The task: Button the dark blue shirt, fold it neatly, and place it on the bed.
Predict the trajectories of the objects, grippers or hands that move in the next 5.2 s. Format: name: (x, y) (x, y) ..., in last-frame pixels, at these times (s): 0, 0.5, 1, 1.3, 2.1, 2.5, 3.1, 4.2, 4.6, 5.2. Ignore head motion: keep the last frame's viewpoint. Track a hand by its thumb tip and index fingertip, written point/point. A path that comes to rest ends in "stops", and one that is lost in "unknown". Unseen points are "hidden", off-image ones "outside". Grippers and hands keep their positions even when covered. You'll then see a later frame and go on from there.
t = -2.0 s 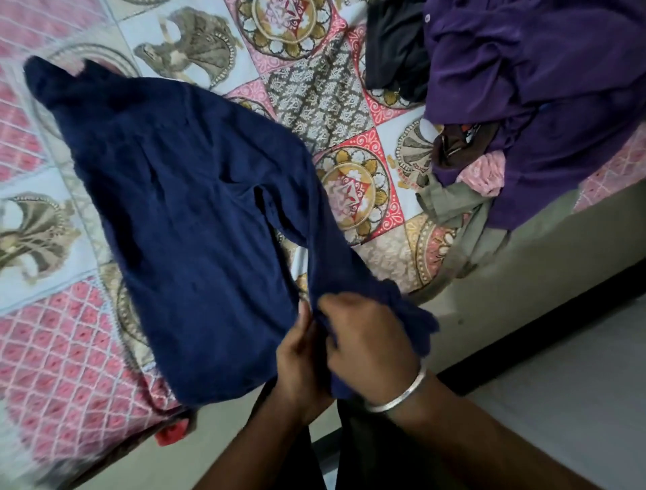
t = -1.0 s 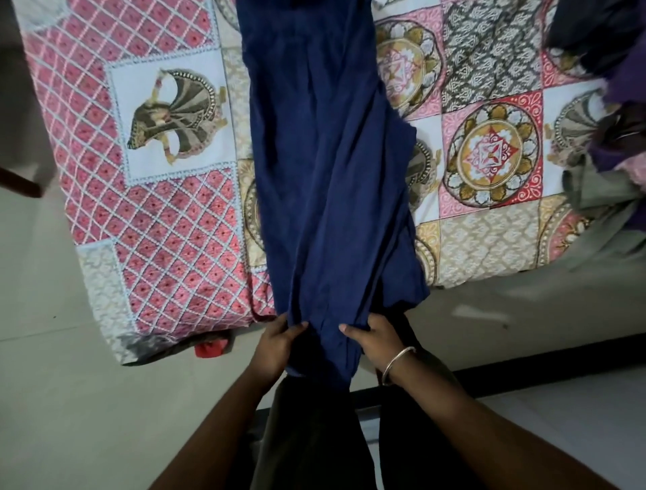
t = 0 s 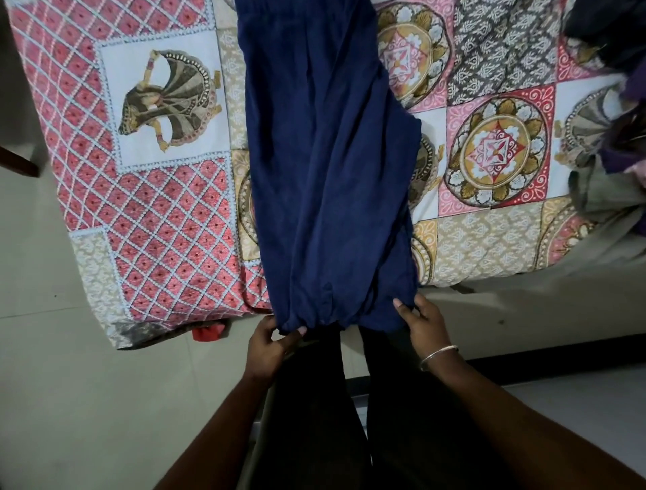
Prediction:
dark blue shirt: (331, 152) (333, 165) (332, 157) (330, 140) (332, 143) (336, 134) (324, 67) (317, 69) (317, 77) (323, 121)
left hand: (302, 332)/(294, 320) (293, 344)/(300, 343) (282, 296)/(286, 303) (237, 217)/(263, 218) (274, 252)/(270, 262) (265, 228)/(248, 217) (239, 73)/(244, 74) (245, 89)/(252, 111) (241, 98)/(248, 118) (275, 150)/(267, 154)
right hand: (394, 303)/(393, 296) (401, 306)/(397, 293) (412, 270)/(433, 251) (416, 207)/(411, 209) (397, 234)/(407, 226) (421, 213)/(442, 191) (439, 64)/(427, 88) (415, 45)/(412, 69) (402, 91)/(410, 98) (405, 129)/(405, 143)

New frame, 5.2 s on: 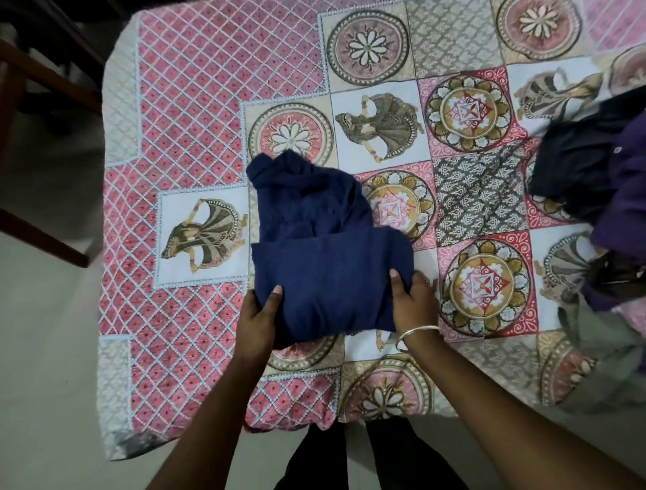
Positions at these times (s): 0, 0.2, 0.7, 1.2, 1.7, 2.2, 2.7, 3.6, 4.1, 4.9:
dark blue shirt: (325, 261) (331, 283) (314, 214) (300, 214) (311, 244) (314, 244) (303, 236) (305, 237) (297, 241) (343, 211)
left hand: (282, 287)/(276, 286) (280, 311)/(251, 292) (267, 198)/(262, 210) (235, 193)/(239, 208) (269, 194)/(272, 186) (268, 197)/(265, 207) (294, 224)/(292, 201) (285, 221)/(282, 202) (236, 241)/(246, 259) (295, 209)/(301, 205)
right hand: (395, 270)/(397, 277) (403, 289)/(409, 265) (384, 177)/(377, 185) (356, 183)/(358, 191) (339, 200)/(340, 194) (357, 191)/(356, 186) (365, 245)/(369, 241) (374, 271)/(373, 264) (361, 217)/(358, 243) (413, 193)/(410, 192)

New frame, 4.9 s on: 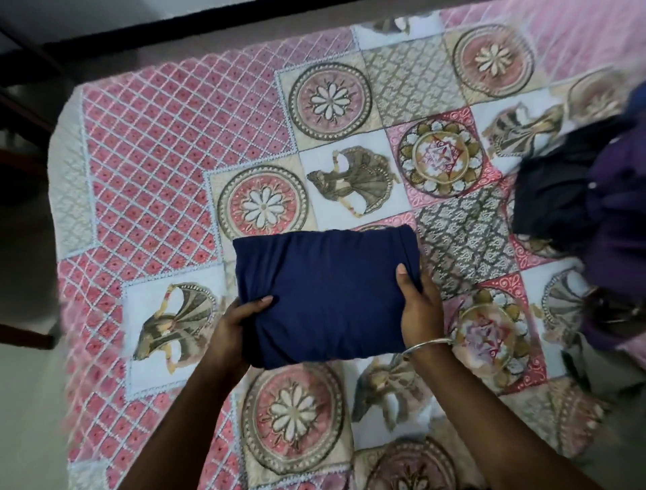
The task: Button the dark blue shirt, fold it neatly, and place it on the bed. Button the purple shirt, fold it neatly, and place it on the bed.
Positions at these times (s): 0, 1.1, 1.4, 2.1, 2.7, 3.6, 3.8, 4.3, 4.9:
dark blue shirt: (328, 296) (506, 126) (535, 115) outside stops
purple shirt: (618, 217) (618, 217) (618, 217) outside (617, 431) (494, 345) outside outside outside
left hand: (274, 306)/(280, 291) (470, 107)/(451, 129) (488, 126)/(462, 145) outside unknown
right hand: (399, 264)/(395, 263) (580, 91)/(581, 101) (622, 116)/(632, 105) outside outside unknown

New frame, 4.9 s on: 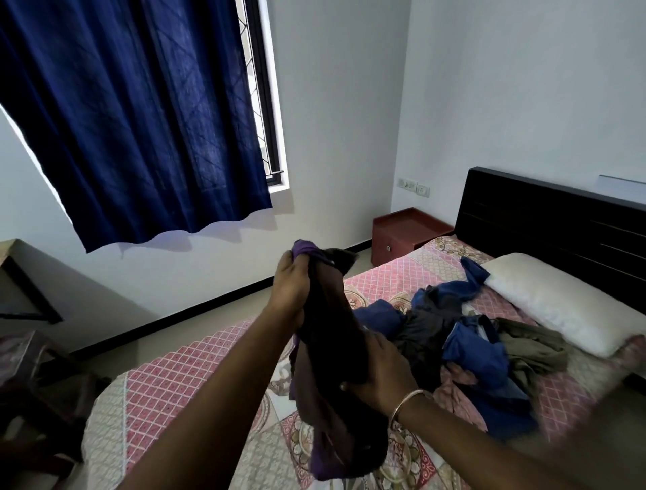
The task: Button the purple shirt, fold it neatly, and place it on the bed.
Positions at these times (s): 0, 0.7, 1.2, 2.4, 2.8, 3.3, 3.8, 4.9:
purple shirt: (333, 369) (336, 363) (341, 387) (400, 385) (425, 365) (444, 356) (440, 368) (437, 393)
left hand: (304, 253)/(314, 253) (334, 261)/(360, 264) (361, 348)/(358, 319) (407, 329)/(398, 282) (414, 250)/(413, 254) (412, 253)/(440, 262) (384, 303)/(414, 306) (431, 298)/(432, 298)
right hand: (336, 381)/(352, 332) (379, 340)/(381, 332) (344, 290)/(331, 281) (421, 287)/(428, 272) (493, 271)/(477, 243) (568, 282)/(552, 292) (534, 331)/(534, 323) (477, 303)/(478, 299)

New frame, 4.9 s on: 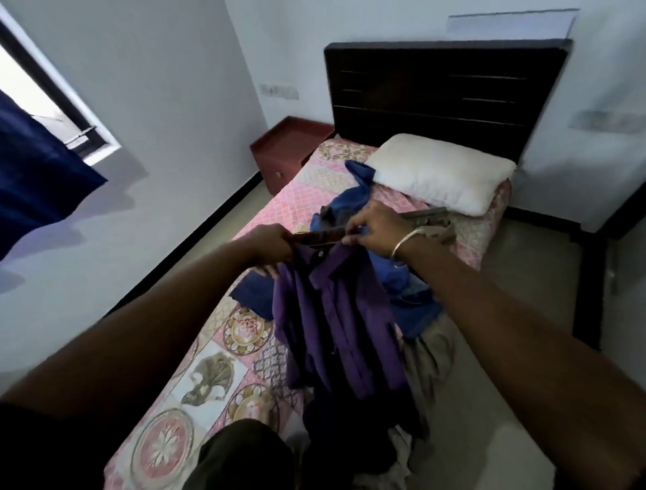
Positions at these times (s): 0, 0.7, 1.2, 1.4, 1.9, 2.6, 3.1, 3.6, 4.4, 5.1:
purple shirt: (343, 338) (339, 333) (332, 345) (328, 350) (322, 365) (322, 372) (318, 378) (321, 379) (309, 387) (317, 382)
left hand: (289, 259)/(293, 255) (332, 360)/(333, 345) (330, 369)/(331, 350) (326, 382)/(328, 367) (309, 413)/(320, 396) (312, 400)/(310, 392) (289, 387)/(291, 372) (335, 423)/(326, 414) (311, 381)/(292, 394) (318, 406)/(313, 388)
right hand: (342, 242)/(344, 234) (337, 357)/(349, 359) (336, 373)/(348, 371) (338, 402)/(349, 405) (329, 441)/(334, 428) (329, 451)/(328, 441) (334, 446)/(332, 450) (324, 446)/(327, 450) (299, 474)/(304, 458) (357, 454)/(365, 448)

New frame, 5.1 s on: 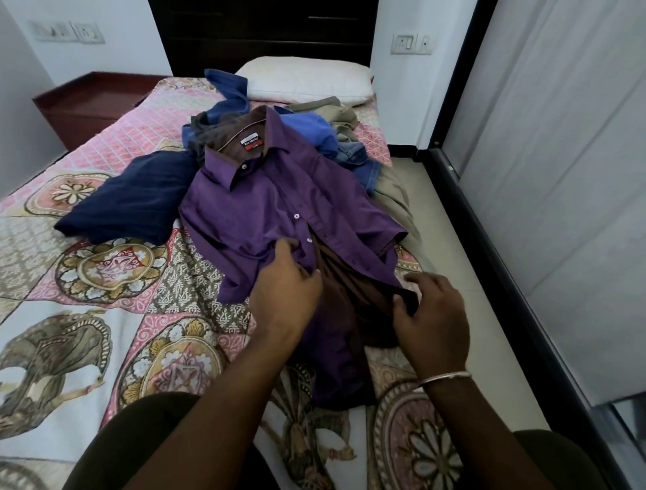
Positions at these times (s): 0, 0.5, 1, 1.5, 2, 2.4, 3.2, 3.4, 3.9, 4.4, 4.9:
left hand: (316, 266)/(296, 247) (362, 274)/(354, 292) (309, 244)/(304, 269) (325, 258)/(321, 268) (294, 244)/(295, 262) (306, 249)/(309, 267) (302, 297)/(297, 300) (315, 304)/(299, 303) (311, 304)/(311, 309) (324, 306)/(330, 313) (322, 302)/(330, 308)
right hand: (397, 297)/(405, 281) (358, 318)/(362, 314) (362, 341)/(359, 321) (354, 309)/(369, 319) (359, 349)/(357, 329) (333, 391)/(346, 381) (312, 322)/(334, 310) (317, 322)/(334, 317) (345, 299)/(343, 299) (334, 300)/(336, 299) (333, 308)/(328, 302)

